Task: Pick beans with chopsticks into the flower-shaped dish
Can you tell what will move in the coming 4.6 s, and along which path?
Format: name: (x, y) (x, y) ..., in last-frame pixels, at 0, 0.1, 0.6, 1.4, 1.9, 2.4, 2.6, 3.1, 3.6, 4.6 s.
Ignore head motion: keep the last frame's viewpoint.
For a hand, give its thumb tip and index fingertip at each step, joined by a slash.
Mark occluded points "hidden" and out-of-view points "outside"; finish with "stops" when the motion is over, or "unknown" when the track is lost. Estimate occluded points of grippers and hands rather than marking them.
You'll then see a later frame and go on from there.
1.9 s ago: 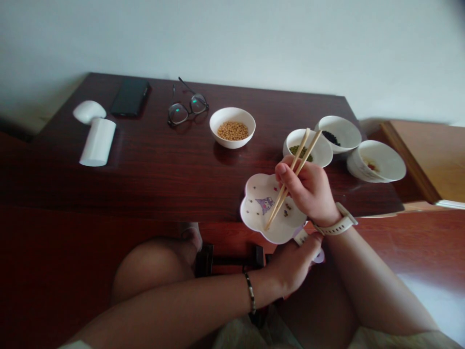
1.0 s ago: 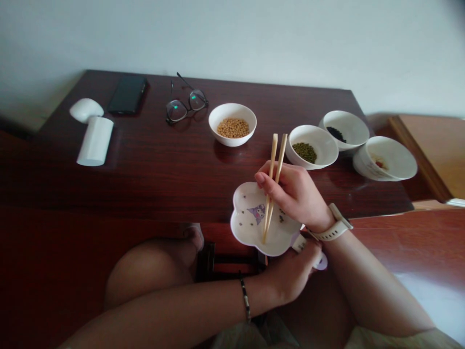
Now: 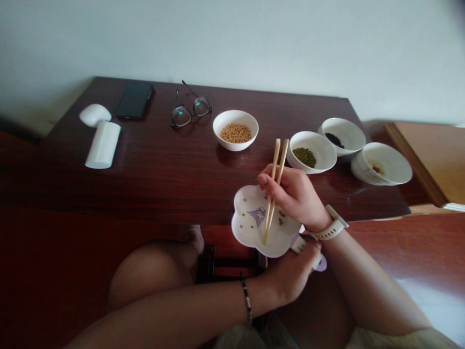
flower-shaped dish with handle: (264, 221) (265, 221) (265, 216) (271, 209) stops
pair of wooden chopsticks: (273, 190) (274, 190) (277, 188) (338, 171) (373, 179) (363, 184) (363, 184) (374, 186) stops
left hand: (321, 239)/(310, 264) (321, 240)/(310, 263) (316, 239)/(318, 260) (324, 229)/(327, 257) (324, 227)/(325, 252) (327, 227)/(325, 248) (328, 227)/(324, 248) (329, 223)/(326, 249) (328, 224)/(327, 251) (326, 229)/(328, 252)
right hand: (258, 180)/(263, 192) (259, 180)/(264, 192) (262, 176)/(266, 189) (327, 159)/(316, 182) (362, 166)/(336, 189) (347, 172)/(332, 193) (342, 174)/(331, 191) (351, 174)/(337, 192) (348, 177)/(335, 194) (350, 174)/(335, 194)

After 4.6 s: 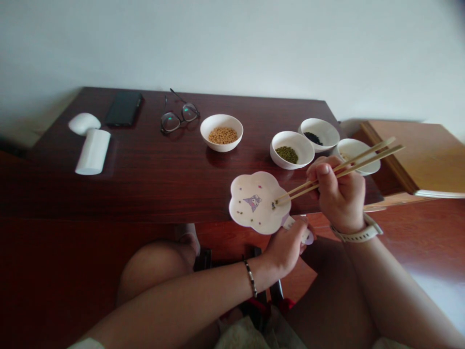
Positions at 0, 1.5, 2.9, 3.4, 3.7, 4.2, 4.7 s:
pair of wooden chopsticks: (338, 173) (360, 160) (342, 160) (333, 164) (329, 165) (313, 171) (315, 169)
right hand: (319, 165)/(312, 184) (348, 146)/(329, 169) (338, 143)/(321, 168) (325, 149)/(312, 174) (318, 153)/(307, 176) (302, 160)/(295, 183) (306, 158)/(297, 181)

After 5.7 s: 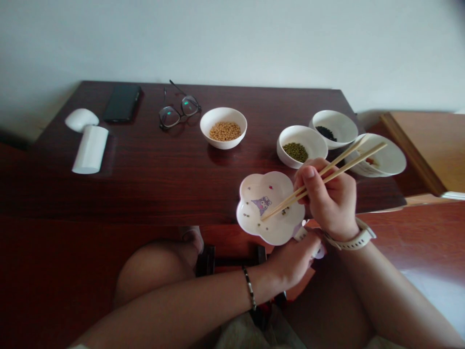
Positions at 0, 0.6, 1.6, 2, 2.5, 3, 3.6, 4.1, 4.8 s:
pair of wooden chopsticks: (320, 180) (314, 184) (313, 183) (334, 173) (331, 177) (324, 176) (319, 179) (328, 176) (358, 167)
left hand: (321, 235)/(318, 253) (322, 243)/(323, 258) (322, 238)/(322, 257) (324, 237)/(326, 257) (330, 229)/(324, 245) (329, 232)/(324, 246) (329, 228)/(324, 246) (320, 235)/(324, 259) (317, 236)/(323, 261)
right hand: (305, 169)/(299, 190) (299, 172)/(296, 192) (301, 169)/(297, 188) (328, 158)/(310, 182) (324, 162)/(308, 182) (334, 157)/(306, 178) (319, 165)/(307, 184) (325, 161)/(311, 180) (349, 154)/(334, 177)

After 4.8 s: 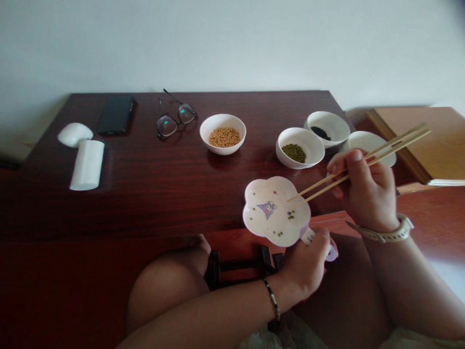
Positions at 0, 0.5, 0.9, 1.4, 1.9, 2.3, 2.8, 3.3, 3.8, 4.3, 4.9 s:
flower-shaped dish with handle: (276, 211) (274, 210) (274, 210) (272, 205) stops
pair of wooden chopsticks: (358, 165) (370, 167) (381, 170) (416, 134) (361, 169) (352, 171) (351, 171) (357, 169) (358, 169) (382, 160) (396, 144)
left hand: (323, 232)/(332, 256) (322, 231)/(330, 253) (323, 231)/(331, 253) (324, 218)/(326, 244) stops

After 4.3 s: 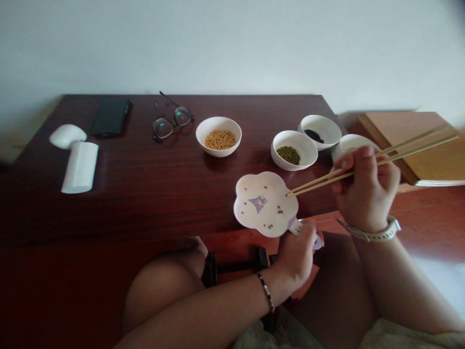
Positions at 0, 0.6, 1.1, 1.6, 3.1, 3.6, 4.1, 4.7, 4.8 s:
flower-shaped dish with handle: (266, 205) (266, 204) (267, 204) (266, 204) hidden hidden hidden (271, 214) (271, 214)
pair of wooden chopsticks: (370, 163) (383, 147) (335, 171) (330, 173) (308, 187) (307, 188) (303, 190) (299, 192) (299, 192)
right hand: (366, 145)/(347, 171) (394, 126)/(366, 149) (324, 159)/(320, 180) (321, 162)/(312, 182) (295, 177)/(296, 195) (294, 178)/(295, 194) (291, 180)/(292, 195) (287, 181)/(288, 197) (287, 182)/(288, 197)

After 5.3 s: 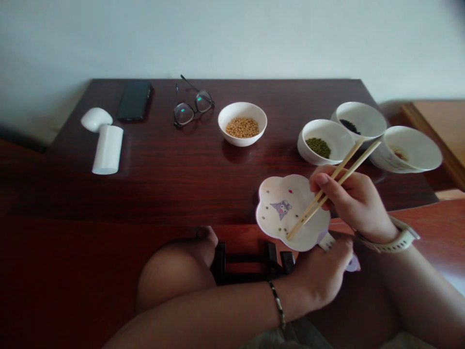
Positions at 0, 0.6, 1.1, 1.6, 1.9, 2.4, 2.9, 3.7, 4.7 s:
flower-shaped dish with handle: (292, 212) (292, 213) (291, 216) (284, 219) (283, 211) (282, 209) (283, 208) (282, 207) (279, 204)
pair of wooden chopsticks: (331, 189) (330, 190) (328, 191) (319, 192) (334, 186) (370, 165) (372, 164) (421, 156) (353, 175)
left hand: (348, 240)/(349, 264) (356, 235)/(345, 260) (346, 243)/(351, 271) (347, 232)/(352, 256) (339, 235)/(348, 265) (337, 235)/(346, 262) (336, 236)/(347, 260) (337, 235)/(344, 264) (336, 228)/(339, 248)
right hand: (317, 178)/(314, 192) (317, 179)/(314, 193) (313, 182)/(312, 196) (307, 175)/(307, 194) (325, 171)/(318, 190) (363, 152)/(340, 176) (362, 151)/(339, 176) outside/(414, 159) (328, 173)/(317, 191)

